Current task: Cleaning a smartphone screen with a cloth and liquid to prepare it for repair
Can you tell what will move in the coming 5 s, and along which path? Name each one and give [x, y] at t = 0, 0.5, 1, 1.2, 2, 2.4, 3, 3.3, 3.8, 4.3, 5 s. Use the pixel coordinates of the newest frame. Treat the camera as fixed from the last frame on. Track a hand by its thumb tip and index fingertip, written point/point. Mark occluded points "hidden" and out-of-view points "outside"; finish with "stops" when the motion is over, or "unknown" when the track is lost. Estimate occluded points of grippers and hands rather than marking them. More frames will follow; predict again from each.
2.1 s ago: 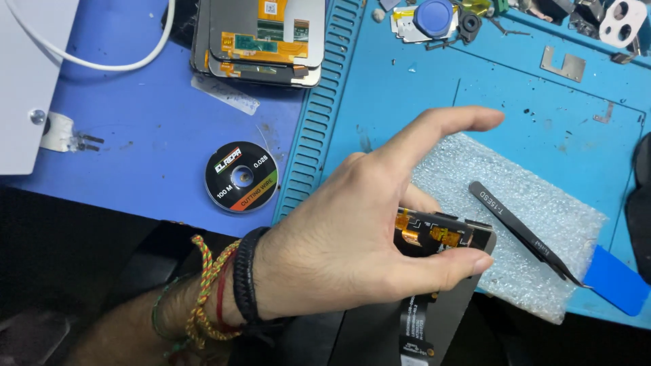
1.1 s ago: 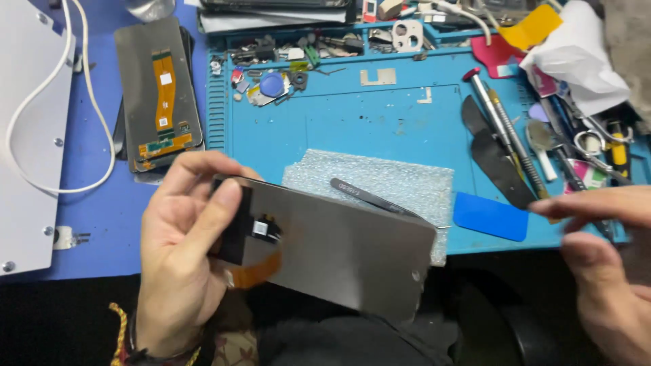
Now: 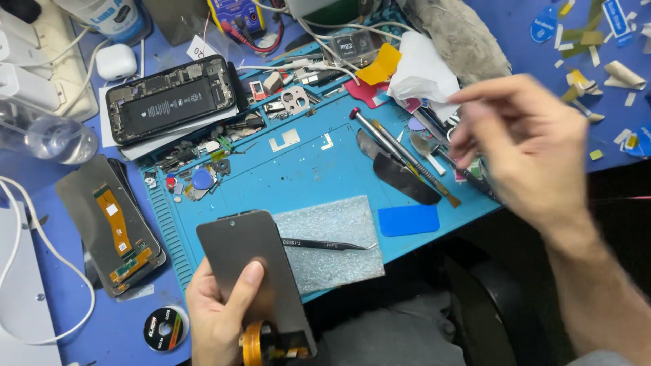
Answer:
grey phone display panel with loose flex cable: [256, 287] [265, 277] [249, 275] [241, 254] [277, 279] [282, 288] [284, 279] [286, 274] [280, 291] [283, 291] [273, 305]
white toothbrush: [431, 159] [432, 141] [432, 122] [438, 121] [352, 280] [367, 145] [352, 256] [328, 331] [355, 205] [349, 304] [366, 106]
left hand: [255, 265]/[252, 239] [255, 245]/[251, 216] [238, 247]/[241, 208] [221, 227]/[227, 186] [257, 262]/[270, 219] [257, 275]/[284, 216] [265, 265]/[290, 212] [264, 258]/[287, 201] [259, 274]/[285, 218] [265, 274]/[290, 225] [260, 293]/[285, 230]
right hand: [467, 105]/[453, 99] [421, 147]/[416, 127] [432, 132]/[438, 114] [441, 120]/[430, 103] [353, 258]/[355, 257] [376, 130]/[371, 123] [351, 224]/[352, 232] [330, 299]/[340, 317] [364, 175]/[362, 198] [355, 277]/[358, 281] [387, 87]/[374, 82]

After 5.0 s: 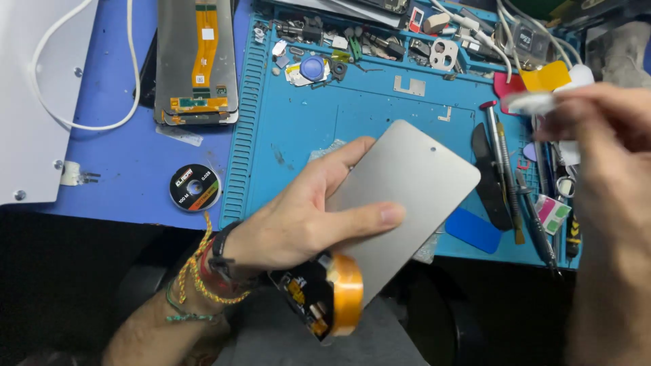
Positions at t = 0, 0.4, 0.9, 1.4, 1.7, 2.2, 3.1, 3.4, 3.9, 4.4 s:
grey phone display panel with loose flex cable: [374, 230] [409, 192] [423, 211] [404, 229] [386, 223] [408, 237] [399, 244] [409, 245] [340, 199] [325, 163]
white toothbrush: [533, 104] [552, 153] [501, 150] [447, 188] [566, 145] [441, 203] [520, 145] [435, 163] [489, 205] [495, 186]
left hand: [395, 210]/[414, 168] [416, 202]/[405, 125] [422, 221]/[432, 166] [420, 233]/[429, 169] [398, 229]/[401, 167] [421, 240]/[437, 183] [414, 248]/[418, 171] [425, 250]/[407, 109] [416, 225]/[395, 94] [394, 199]/[396, 188]
right hand: [573, 99]/[562, 86] [593, 157]/[576, 143] [535, 145]/[515, 133] [486, 174]/[477, 173] [612, 147]/[589, 140] [479, 186]/[471, 184] [568, 150]/[555, 132] [455, 179]/[465, 153] [457, 192]/[471, 190] [506, 188]/[499, 175]

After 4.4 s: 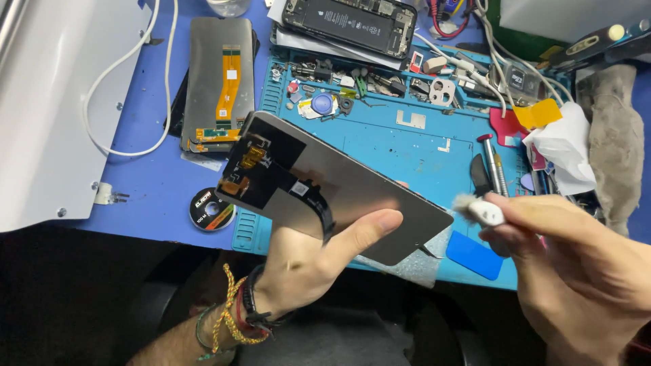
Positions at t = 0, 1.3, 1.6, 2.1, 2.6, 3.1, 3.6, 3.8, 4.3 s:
grey phone display panel with loose flex cable: [331, 188] [350, 227] [338, 224] [289, 178] [337, 195] [372, 235] [310, 196] [335, 216] [258, 159]
white toothbrush: [485, 212] [414, 211] [412, 215] [472, 235] [436, 223] [411, 196] [413, 214] [408, 212] [442, 227]
left hand: [392, 222]/[394, 212] [405, 257]/[421, 253] [397, 253]/[412, 246] [353, 211]/[352, 202] [396, 228]/[392, 223] [430, 264]/[439, 221] [376, 221]/[367, 209] [394, 241]/[397, 228] [329, 185]/[334, 167]
right hand: [496, 214]/[489, 203] [426, 230]/[439, 211] [426, 229]/[441, 218] [492, 248]/[488, 224] [452, 251]/[452, 222] [427, 237]/[436, 201] [436, 239]/[436, 213] [428, 231]/[432, 212] [456, 249]/[459, 222]

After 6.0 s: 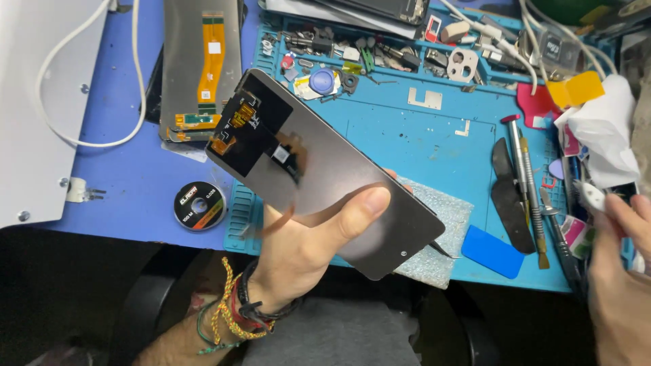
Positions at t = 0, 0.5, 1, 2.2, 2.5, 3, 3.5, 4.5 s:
grey phone display panel with loose flex cable: [323, 175] [301, 173] [302, 186] [323, 196] [324, 196] [329, 196] [327, 193] [322, 196]
white toothbrush: [594, 197] [565, 212] [565, 212] hidden hidden hidden hidden hidden
black curved tweezers: [438, 248] [438, 248] hidden [455, 240] [453, 243] [444, 247] [450, 250] [455, 253]
left hand: [380, 195]/[377, 176] [367, 196]/[349, 155] [360, 209]/[399, 192] [384, 220]/[402, 205] [385, 219]/[398, 206] [389, 221]/[396, 204] [390, 219]/[397, 199] [387, 220]/[397, 211]
right hand: [596, 222]/[607, 200] [473, 256]/[481, 226] [573, 248]/[541, 249] [486, 266]/[448, 236] [484, 266]/[444, 235] [465, 271]/[428, 237] [472, 277]/[435, 236] [475, 277]/[438, 237]

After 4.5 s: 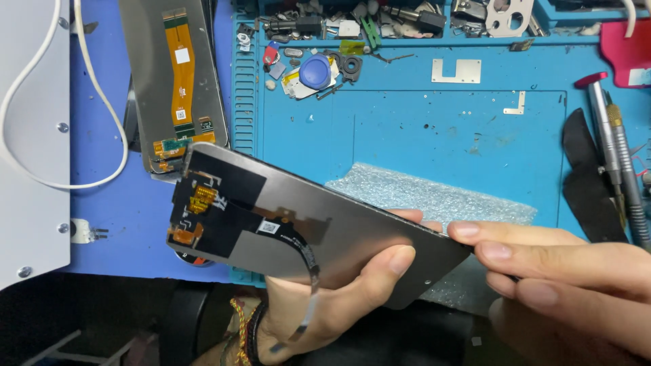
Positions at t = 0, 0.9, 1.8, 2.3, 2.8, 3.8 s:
grey phone display panel with loose flex cable: [317, 226] [314, 232] [318, 235] [319, 240] [320, 235] [323, 228]
black curved tweezers: [507, 276] [497, 285] hidden hidden [507, 287] hidden
left hand: [402, 255]/[418, 236] [404, 258]/[421, 226] [402, 284]/[427, 234] [408, 273]/[425, 236] [412, 273]/[434, 235] [408, 270]/[426, 243]
right hand: [537, 305]/[482, 254] [511, 316]/[471, 260] unknown

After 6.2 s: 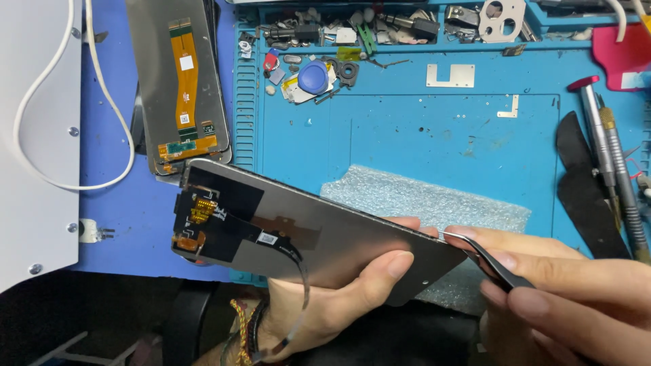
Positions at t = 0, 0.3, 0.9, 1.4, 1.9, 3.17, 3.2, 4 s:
black curved tweezers: hidden [500, 271] [494, 282] [496, 284] [577, 291] [493, 283] [499, 283] [480, 276]
left hand: [404, 263]/[421, 238] [399, 263]/[416, 242] [401, 273]/[426, 242] [399, 274]/[430, 251] [402, 272]/[433, 254] [397, 280]/[422, 243] [399, 278]/[427, 246] [408, 273]/[440, 261]

